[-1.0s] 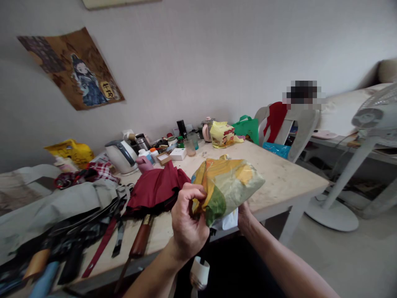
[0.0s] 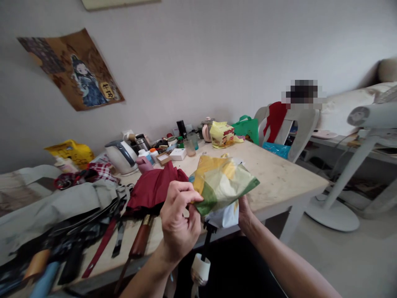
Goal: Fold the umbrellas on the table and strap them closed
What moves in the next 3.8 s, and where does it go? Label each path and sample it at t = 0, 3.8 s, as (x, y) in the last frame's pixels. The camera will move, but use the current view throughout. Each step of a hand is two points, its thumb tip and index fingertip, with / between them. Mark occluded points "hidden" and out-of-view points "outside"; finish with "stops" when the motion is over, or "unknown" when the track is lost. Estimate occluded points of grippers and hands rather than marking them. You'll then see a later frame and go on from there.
left hand: (193, 199)/(201, 200) (232, 230)/(240, 229)

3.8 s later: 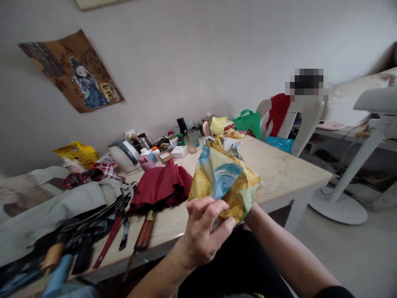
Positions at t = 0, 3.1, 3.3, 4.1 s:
yellow floral folding umbrella: (223, 184) (222, 185) (215, 187) (189, 193)
left hand: (228, 224)/(236, 222) (230, 215)/(199, 173) (222, 213)/(213, 192) (190, 224)/(189, 208)

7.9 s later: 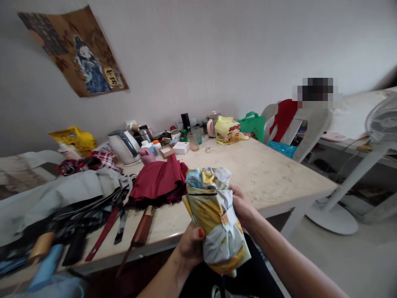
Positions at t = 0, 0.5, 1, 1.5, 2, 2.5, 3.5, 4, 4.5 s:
yellow floral folding umbrella: (215, 222) (211, 191) (213, 179) (210, 176) (212, 181) (210, 185) (200, 213) (197, 222) (211, 235)
left hand: (203, 235)/(216, 223) (201, 193)/(209, 191) unknown
right hand: (216, 194)/(217, 195) (234, 245)/(217, 238) (226, 205)/(218, 220) (209, 207)/(215, 214) (220, 210)/(217, 219) (205, 229)/(204, 219) (219, 239)/(226, 238) (230, 210)/(235, 216) (222, 241)/(206, 210)

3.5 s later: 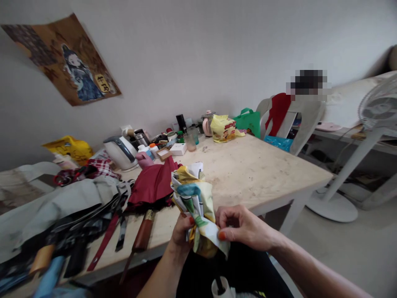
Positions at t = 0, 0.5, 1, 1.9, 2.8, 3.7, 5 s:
yellow floral folding umbrella: (198, 214) (195, 222) (211, 234) (208, 255) (203, 161) (198, 153) (194, 155)
left hand: (195, 219)/(202, 212) (186, 232)/(200, 221) (192, 238)/(232, 236) (205, 267)/(218, 244) (201, 165)/(213, 164) (207, 152)/(202, 149) (203, 164)/(198, 158)
right hand: (217, 238)/(226, 236) (228, 208)/(233, 213) (221, 239)/(204, 209) (232, 246)/(240, 252) (207, 148)/(215, 152) (209, 143)/(214, 148) (207, 144)/(213, 150)

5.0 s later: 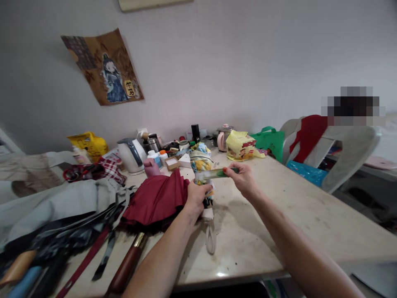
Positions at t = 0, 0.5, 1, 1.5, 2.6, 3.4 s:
yellow floral folding umbrella: (203, 175) (208, 177) (216, 180) (212, 181) (224, 189) (247, 206)
left hand: (213, 188)/(208, 180) (213, 189)/(214, 184) (224, 186)/(219, 181) (225, 191)/(215, 182) (231, 207)/(227, 197) (241, 230)/(259, 221)
right hand: (222, 167)/(227, 175) (223, 170)/(227, 174) (218, 170)/(224, 176) (215, 175)/(217, 178) (229, 167)/(232, 155) (264, 163)/(260, 153)

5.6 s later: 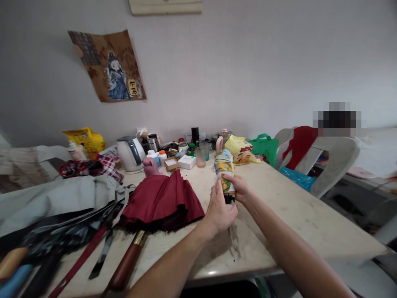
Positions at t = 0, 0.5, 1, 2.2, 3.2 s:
yellow floral folding umbrella: (225, 174) (254, 184) (263, 191) (285, 203) (285, 203)
dark red umbrella with wooden handle: (160, 204) (160, 204) (160, 204) (189, 212) (194, 187)
left hand: (234, 206)/(222, 181) (238, 210)/(236, 193) (145, 234)/(147, 228) (174, 139)/(171, 139) (192, 166)/(193, 156)
right hand: (219, 176)/(221, 176) (250, 183)/(254, 177) (248, 173)/(253, 168) unknown

